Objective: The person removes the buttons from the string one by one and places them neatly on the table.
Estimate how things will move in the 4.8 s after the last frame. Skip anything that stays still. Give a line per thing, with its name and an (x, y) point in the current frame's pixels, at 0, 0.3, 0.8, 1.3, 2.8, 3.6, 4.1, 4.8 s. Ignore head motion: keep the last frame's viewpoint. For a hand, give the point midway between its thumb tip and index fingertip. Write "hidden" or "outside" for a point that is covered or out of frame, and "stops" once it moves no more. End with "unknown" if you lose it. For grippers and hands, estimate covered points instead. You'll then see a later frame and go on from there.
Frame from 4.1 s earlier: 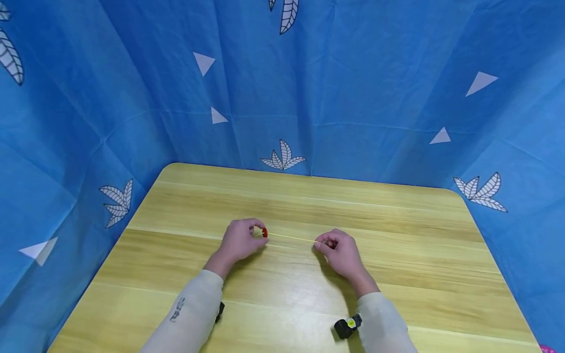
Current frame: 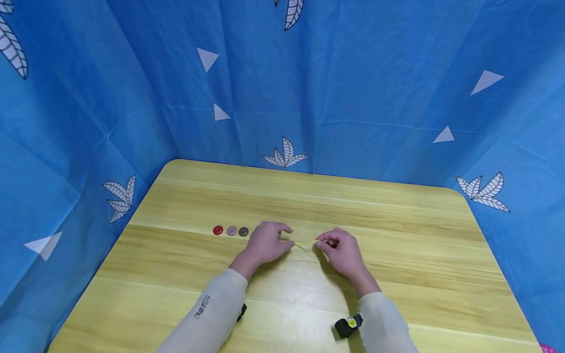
yellow string: (300, 245) (305, 244) (312, 243) (314, 241) (309, 242) (310, 244) (308, 245) (304, 246)
left hand: (295, 237) (306, 242) (312, 244) (315, 241) (314, 237) (310, 240) (309, 240) (300, 246)

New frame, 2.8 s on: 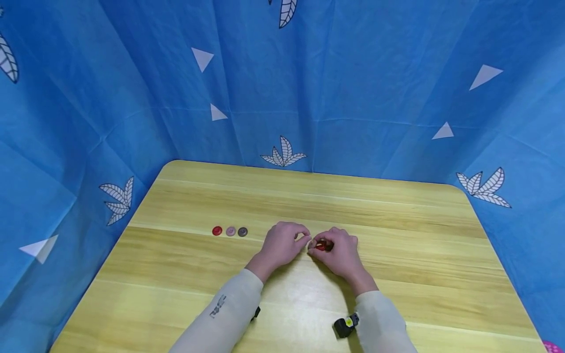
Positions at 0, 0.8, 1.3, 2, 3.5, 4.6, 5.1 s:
pink button: (312, 245) (314, 248) (311, 246) (310, 246) (309, 249) (306, 245) (299, 241)
left hand: (312, 237) (309, 239) (307, 239) (299, 246) (310, 249) (308, 246) (302, 242)

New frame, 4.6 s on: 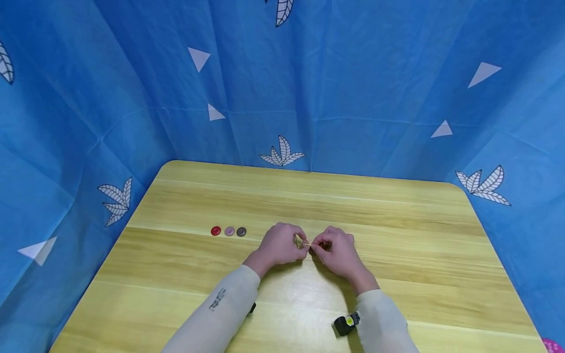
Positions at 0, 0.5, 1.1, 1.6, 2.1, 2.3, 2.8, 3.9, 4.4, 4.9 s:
pink button: (305, 244) (298, 241) (286, 236) (281, 236) (274, 233) (269, 232) (260, 233) (241, 237) (229, 241) (230, 242)
yellow string: (309, 245) (305, 242) (299, 240) (297, 238) (295, 236) stops
left hand: (307, 245) (300, 241) (289, 238) (284, 236) (277, 233) (272, 233) (262, 234) (243, 238) (228, 244) (231, 244)

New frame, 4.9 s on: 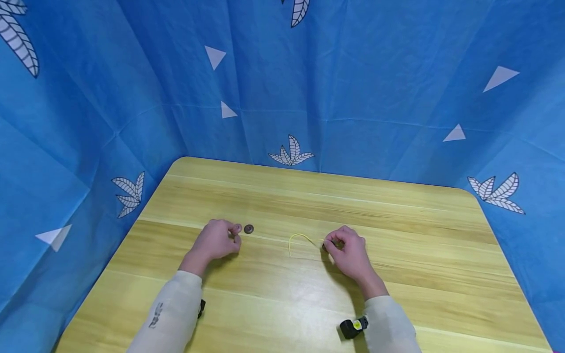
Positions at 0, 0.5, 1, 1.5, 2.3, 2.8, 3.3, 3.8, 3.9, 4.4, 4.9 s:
yellow string: (300, 234) (300, 235) (300, 235) (299, 234) (299, 234) (300, 234) (299, 234) (300, 234) (302, 234) (315, 240) (322, 240)
left hand: (239, 241) (249, 242) (251, 242) (249, 240) (246, 247) (245, 246) (247, 244) (284, 233) (295, 234) (318, 240) (323, 240)

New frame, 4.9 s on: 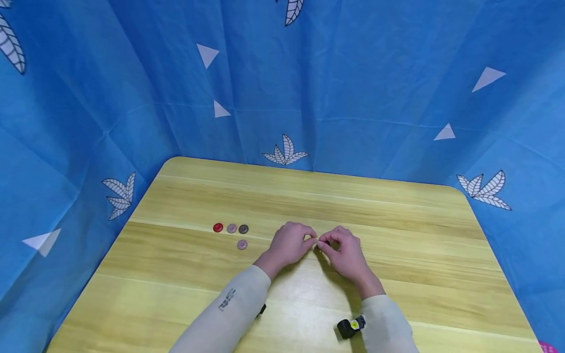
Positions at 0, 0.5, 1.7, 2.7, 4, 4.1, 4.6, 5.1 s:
dark brown button: hidden (317, 243) (314, 241) (308, 238) (287, 232) (286, 231) (274, 229) (262, 227)
yellow string: (317, 239) (319, 239) (308, 241) (313, 241) (301, 236) (300, 236) (295, 235) (290, 234)
left hand: (318, 239) (320, 237) (314, 242) (312, 240) (291, 234) (290, 234) (278, 231) (267, 231)

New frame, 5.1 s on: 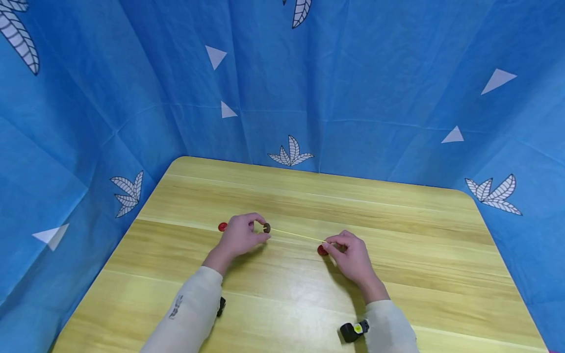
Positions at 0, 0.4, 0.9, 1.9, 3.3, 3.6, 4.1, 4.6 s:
dark brown button: (267, 227) (257, 228) (248, 228) (231, 240) stops
yellow string: (295, 234) (292, 234) (290, 234) (303, 245) stops
left hand: (271, 231) (261, 231) (255, 229) (235, 242) (235, 243) (236, 243) (237, 240) (280, 228)

